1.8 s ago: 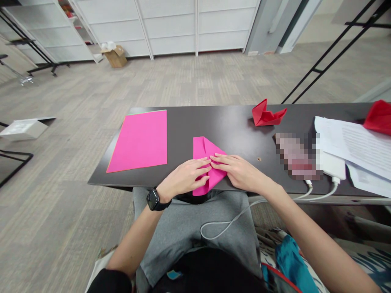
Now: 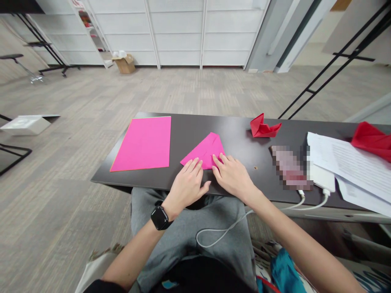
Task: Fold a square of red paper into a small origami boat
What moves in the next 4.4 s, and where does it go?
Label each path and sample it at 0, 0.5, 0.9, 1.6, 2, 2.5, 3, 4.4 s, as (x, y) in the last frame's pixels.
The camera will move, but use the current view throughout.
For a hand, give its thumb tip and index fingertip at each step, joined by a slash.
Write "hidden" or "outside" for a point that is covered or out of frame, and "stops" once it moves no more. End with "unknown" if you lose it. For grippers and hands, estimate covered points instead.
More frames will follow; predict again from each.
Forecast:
partly folded pink origami paper: (206, 154) (207, 159) (208, 159) (209, 160) (209, 161) (211, 163) (210, 164) (208, 175)
left hand: (209, 183)/(205, 169) (200, 181)/(200, 169) (202, 184)/(203, 170) (192, 175)/(189, 160) (205, 191)/(209, 178) (202, 192)/(207, 182) (201, 192)/(208, 183) (192, 193)/(197, 196)
right hand: (214, 167)/(213, 156) (214, 179)/(209, 165) (209, 180)/(205, 167) (209, 181)/(205, 167) (223, 179)/(213, 169) (219, 184)/(212, 178) (219, 188)/(210, 180) (218, 199)/(206, 192)

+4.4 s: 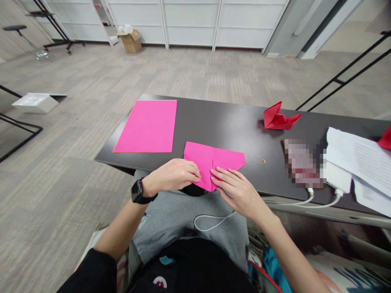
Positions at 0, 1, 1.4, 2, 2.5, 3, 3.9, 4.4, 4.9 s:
left hand: (194, 180)/(199, 184) (207, 180)/(207, 180) (212, 179)/(212, 179) (205, 184)/(209, 185) (211, 180)/(213, 181) (197, 177)/(205, 171) (199, 181)/(204, 180) (204, 166)/(207, 158) (207, 166)/(208, 152)
right hand: (220, 188)/(208, 180) (217, 185)/(209, 176) (218, 184)/(211, 177) (219, 186)/(211, 178) (218, 187)/(211, 180) (217, 188)/(212, 179) (218, 188)/(212, 188) (217, 185)/(208, 178) (215, 185)/(208, 180)

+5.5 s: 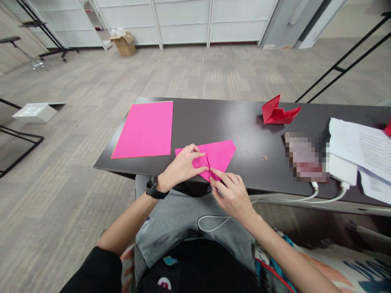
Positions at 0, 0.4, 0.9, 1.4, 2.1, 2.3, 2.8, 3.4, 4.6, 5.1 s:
left hand: (207, 168)/(207, 156) (206, 170)/(207, 156) (207, 171)/(207, 162) (207, 170)/(208, 161) (207, 171)/(209, 162) (207, 172)/(209, 161) (206, 172)/(207, 165) (205, 181)/(206, 167) (203, 183)/(208, 172) (200, 183)/(207, 176)
right hand: (214, 184)/(210, 184) (213, 185)/(209, 177) (214, 184)/(208, 173) (213, 184)/(208, 173) (216, 187)/(208, 180) (214, 189)/(209, 175) (215, 187)/(207, 177) (213, 186)/(208, 173) (218, 188)/(208, 173) (217, 179)/(207, 163)

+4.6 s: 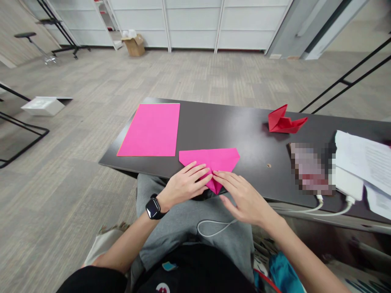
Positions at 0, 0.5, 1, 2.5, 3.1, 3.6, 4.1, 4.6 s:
partly folded pink origami paper: (211, 165) (213, 166) (214, 166) (221, 155) (218, 159) (217, 163) stops
left hand: (205, 187)/(211, 176) (203, 187)/(211, 180) (204, 189)/(214, 181) (214, 190)/(218, 175) (213, 184)/(216, 176) (213, 185)/(216, 171) (211, 188)/(216, 173) (212, 188)/(216, 176)
right hand: (221, 193)/(212, 177) (220, 183)/(211, 167) (220, 182)/(211, 167) (221, 167)/(213, 153) (229, 167)/(222, 155) (225, 181)/(221, 169) (229, 169)/(227, 168) (229, 167)/(227, 165)

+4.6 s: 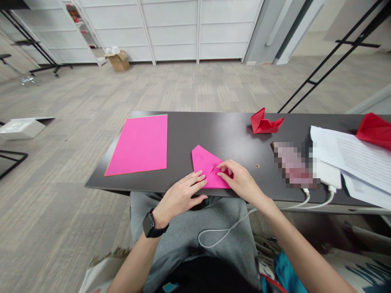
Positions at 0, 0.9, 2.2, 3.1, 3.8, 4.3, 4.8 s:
right hand: (221, 172)/(218, 171) (222, 177)/(211, 173) (220, 177)/(210, 168) (220, 176)/(213, 172) (220, 190)/(214, 173) stops

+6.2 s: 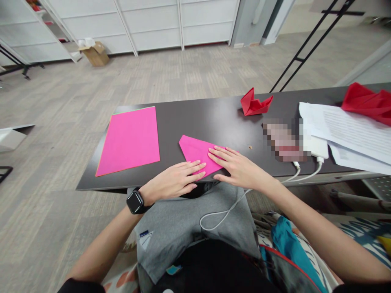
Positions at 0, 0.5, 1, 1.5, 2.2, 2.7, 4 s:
left hand: (196, 186)/(208, 175) (196, 188)/(208, 175) (195, 188)/(207, 175) (198, 192)/(207, 171) (195, 196)/(203, 182) (200, 187)/(207, 180) (183, 155)/(183, 141)
right hand: (214, 176)/(208, 155) (206, 195)/(203, 168) (229, 186)/(220, 167) (209, 185)/(205, 163) (212, 185)/(205, 164) (205, 154)/(203, 141) (207, 157)/(201, 139)

